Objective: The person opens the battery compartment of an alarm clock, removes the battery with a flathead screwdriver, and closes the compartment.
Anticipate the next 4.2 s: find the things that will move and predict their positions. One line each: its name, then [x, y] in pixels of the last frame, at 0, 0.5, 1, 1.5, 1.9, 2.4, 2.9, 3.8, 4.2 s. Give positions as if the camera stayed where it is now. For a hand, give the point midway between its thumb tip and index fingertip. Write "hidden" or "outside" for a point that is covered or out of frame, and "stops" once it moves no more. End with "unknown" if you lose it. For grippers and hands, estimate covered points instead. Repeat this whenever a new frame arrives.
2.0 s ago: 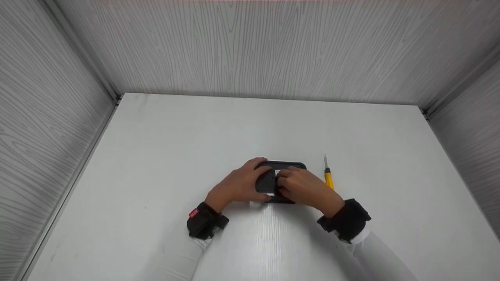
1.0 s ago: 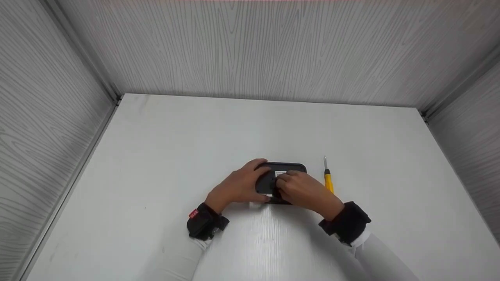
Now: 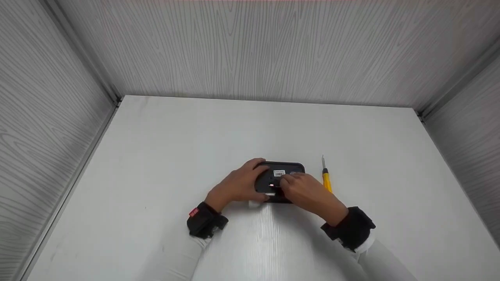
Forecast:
black battery cover: [279, 183] [304, 174] [334, 173] [356, 179] [358, 183] stops
right hand: [283, 183] [306, 176] [333, 175] [354, 179] [356, 183] [356, 184] [337, 176] [318, 176] [318, 176]

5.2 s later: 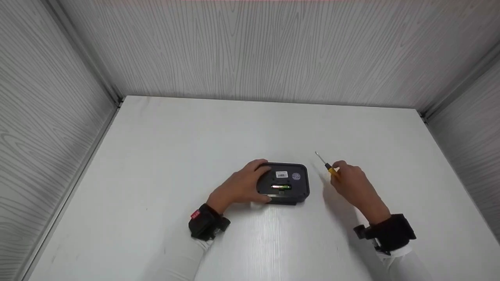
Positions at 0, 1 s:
yellow flathead screwdriver: [332, 170] [320, 174]
right hand: [329, 170] [318, 174]

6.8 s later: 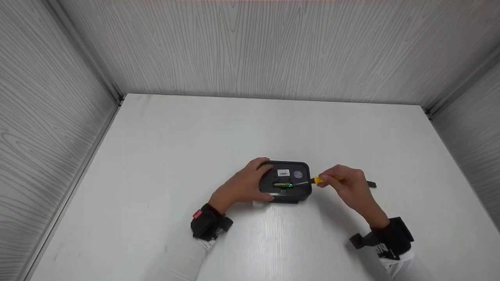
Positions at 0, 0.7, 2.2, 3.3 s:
yellow flathead screwdriver: [318, 180] [318, 182] [317, 174] [338, 162]
right hand: [316, 176] [317, 176] [315, 168] [337, 159]

